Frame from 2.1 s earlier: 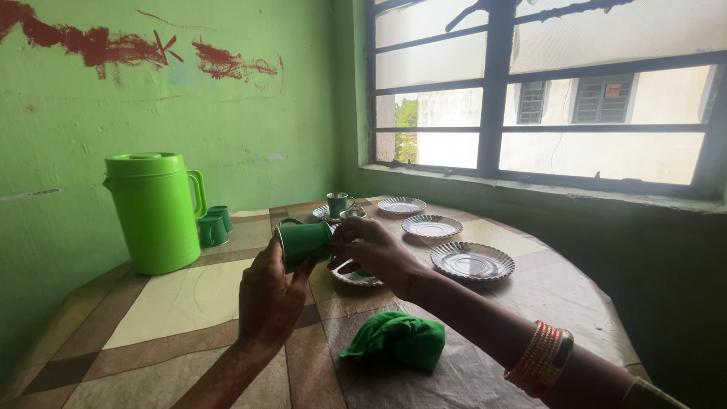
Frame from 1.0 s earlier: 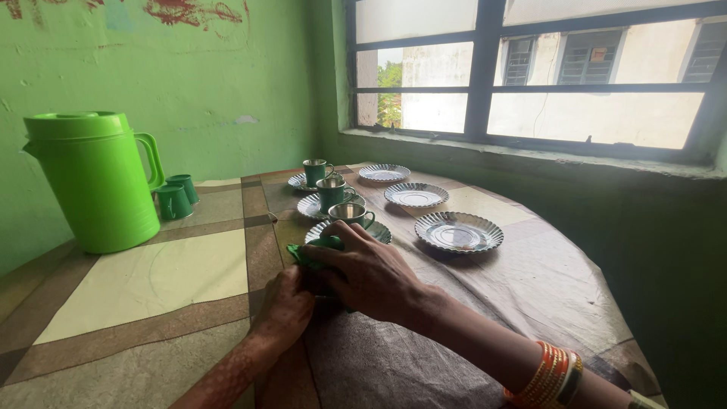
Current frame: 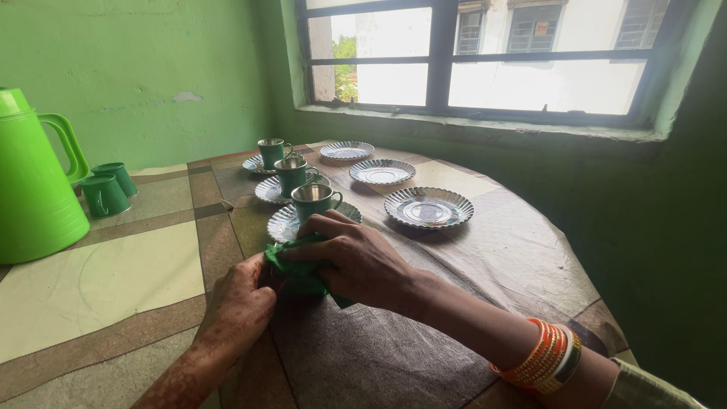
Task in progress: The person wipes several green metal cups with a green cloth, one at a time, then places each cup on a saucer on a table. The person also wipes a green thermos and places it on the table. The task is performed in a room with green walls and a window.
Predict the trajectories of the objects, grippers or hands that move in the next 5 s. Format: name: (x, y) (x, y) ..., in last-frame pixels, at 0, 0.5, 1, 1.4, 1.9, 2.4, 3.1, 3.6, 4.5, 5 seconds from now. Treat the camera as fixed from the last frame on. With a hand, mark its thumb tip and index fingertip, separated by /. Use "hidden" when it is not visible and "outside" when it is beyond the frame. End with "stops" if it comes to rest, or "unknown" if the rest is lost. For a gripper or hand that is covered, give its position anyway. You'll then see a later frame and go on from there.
green metal cup: (298, 286) (295, 283) (299, 283) (300, 282) (307, 280) (301, 281) (304, 274) (309, 279) (301, 273) (305, 270)
green cloth: (298, 258) (291, 263) (308, 261) (302, 254) (318, 250) (329, 264) (353, 268) (322, 246) (335, 224) (343, 263)
left hand: (268, 289)/(281, 271) (267, 294)/(286, 269) (265, 293)/(278, 270) (272, 278)/(278, 267) (282, 277)/(288, 269) (280, 278)/(287, 274) (281, 275)/(293, 262) (290, 288)/(296, 263) (283, 279)/(285, 254) (290, 278)/(298, 246)
right hand: (308, 260)/(281, 259) (324, 268)/(287, 267) (327, 258)/(292, 257) (317, 252)/(291, 250) (325, 249)/(299, 243) (324, 258)/(295, 253) (331, 249)/(310, 244) (325, 246)/(298, 241) (323, 226)/(311, 220) (328, 231)/(316, 228)

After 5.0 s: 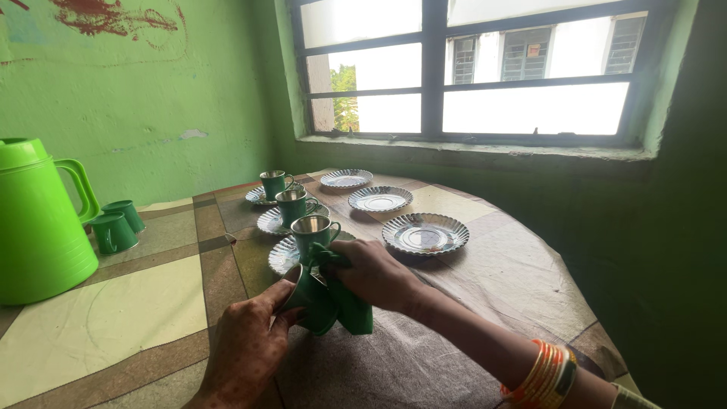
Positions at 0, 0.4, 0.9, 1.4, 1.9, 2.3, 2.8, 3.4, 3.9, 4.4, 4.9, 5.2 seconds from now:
green metal cup: (309, 303) (299, 308) (300, 309) (303, 315) (299, 311) (298, 309) (298, 305) (299, 313) (306, 315) (300, 316) stops
green cloth: (346, 295) (335, 316) (310, 284) (318, 300) (337, 313) (343, 310) (347, 308) (345, 307) (324, 299) (322, 305) (331, 300) (335, 306)
left hand: (295, 312)/(303, 280) (291, 300)/(287, 299) (282, 306)/(290, 293) (289, 310)/(291, 301) (280, 310)/(285, 296) (282, 309)/(286, 301) (275, 309)/(286, 291) (275, 300)/(285, 302) (272, 311)/(293, 290) (266, 313)/(281, 298) (271, 306)/(282, 291) (269, 303)/(280, 293)
right hand: (331, 264)/(319, 262) (313, 293)/(308, 285) (304, 286)/(290, 266) (315, 288)/(289, 285) (332, 291)/(302, 293) (335, 291)/(306, 291) (339, 287)/(309, 283) (335, 287)/(309, 284) (321, 287)/(296, 285) (329, 297)/(299, 298) (329, 288)/(302, 289) (330, 292)/(303, 297)

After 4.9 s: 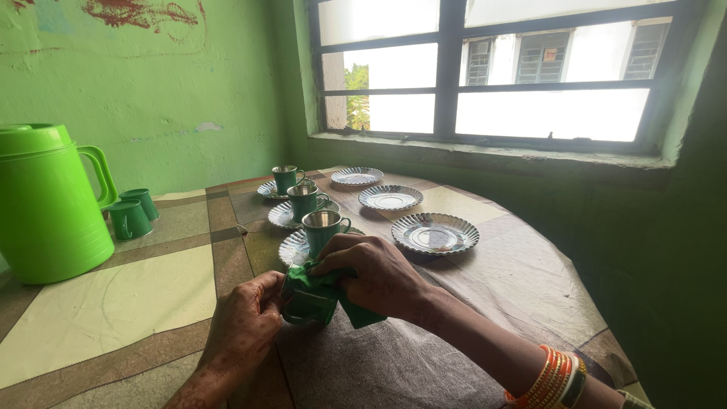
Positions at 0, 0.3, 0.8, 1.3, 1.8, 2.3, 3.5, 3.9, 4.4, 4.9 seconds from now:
green cloth: (340, 291) (344, 296) (352, 298) (330, 287) (335, 290) (339, 295) (359, 304) (360, 304) (359, 302) (337, 285)
left hand: (280, 294)/(292, 280) (279, 291)/(290, 282) (277, 291)/(288, 280) (287, 300)/(293, 287) (291, 303)/(299, 290) (295, 297)/(295, 293) (296, 298)/(297, 288) (295, 297)/(294, 294) (297, 300)/(297, 284) (304, 289)/(298, 284)

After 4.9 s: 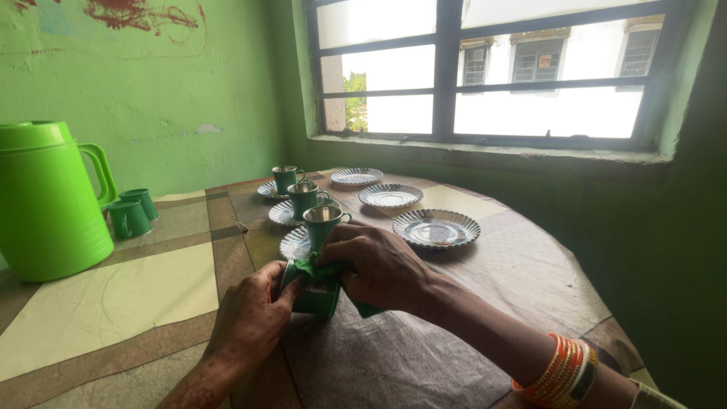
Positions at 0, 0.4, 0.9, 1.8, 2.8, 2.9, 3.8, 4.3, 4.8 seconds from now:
green cloth: (335, 276) (313, 269) (332, 276) (328, 277) (336, 281) (331, 278) (352, 294) stops
left hand: (301, 281)/(296, 278) (293, 294)/(296, 290) (304, 289)/(311, 276) (306, 285)/(305, 275) (305, 286)/(308, 275) (307, 285)/(306, 277) (300, 286)/(297, 272) stops
right hand: (340, 270)/(317, 269) (317, 281)/(291, 263) (317, 269)/(299, 254) (323, 277)/(301, 265) (322, 276)/(305, 266) (321, 278)/(304, 270) (329, 275)/(311, 268) (328, 275)/(309, 271) (334, 274)/(314, 274)

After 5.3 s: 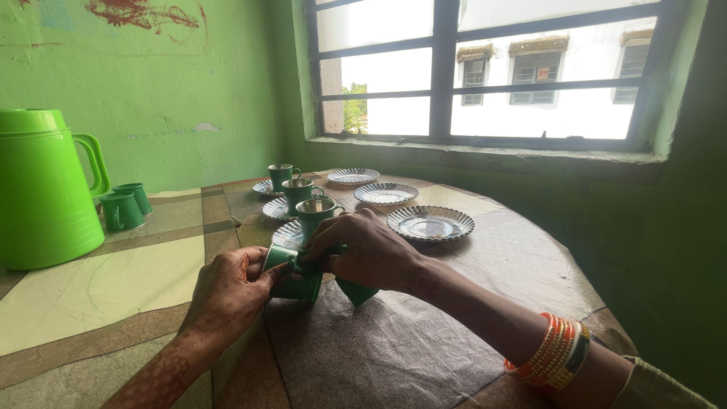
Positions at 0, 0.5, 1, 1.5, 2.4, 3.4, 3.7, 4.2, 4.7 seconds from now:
green cloth: (349, 283) (352, 286) (353, 287) (336, 272) (357, 280) (342, 274) (347, 271) (349, 268) (334, 270)
left hand: (280, 272)/(282, 263) (277, 271)/(281, 259) (285, 269)/(279, 261) (279, 276)/(290, 259) (289, 274)/(284, 255) (289, 274)/(291, 256) (287, 271)/(290, 255) (296, 273)/(282, 275) (291, 282)/(298, 262)
right hand: (324, 261)/(302, 260) (321, 257)/(304, 255) (319, 253)/(306, 252) (310, 250)/(293, 238) (324, 262)/(309, 255) (319, 249)/(305, 240) (325, 248)/(311, 243) (326, 260)/(317, 254) (312, 252)/(296, 239)

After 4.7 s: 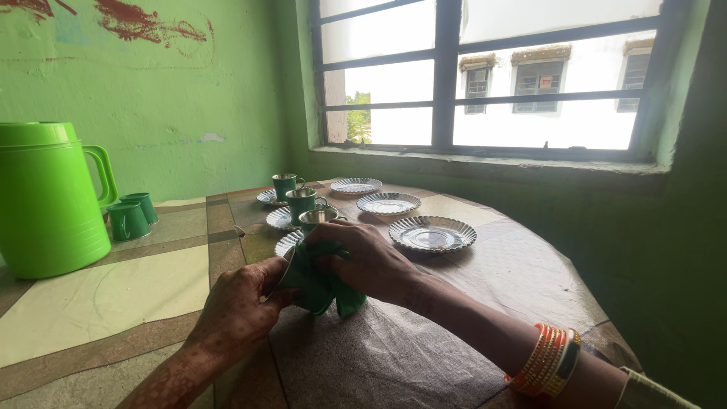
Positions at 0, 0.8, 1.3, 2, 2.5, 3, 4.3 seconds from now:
green metal cup: (307, 284) (306, 282) (304, 288) (303, 282) (276, 257) (279, 256) (290, 288)
green cloth: (340, 281) (349, 275) (324, 271) (353, 286) (343, 283) (344, 284) (325, 288)
left hand: (298, 293)/(304, 272) (296, 294)/(297, 276) (303, 293)/(293, 282) (292, 294)/(295, 275) (269, 265)/(262, 262) (272, 263)/(270, 257) (321, 308)/(296, 268)
right hand: (318, 262)/(303, 249) (332, 272)/(319, 262) (311, 267)/(294, 258) (332, 262)/(316, 257) (326, 262)/(314, 253) (330, 266)/(316, 260) (310, 267)/(296, 262)

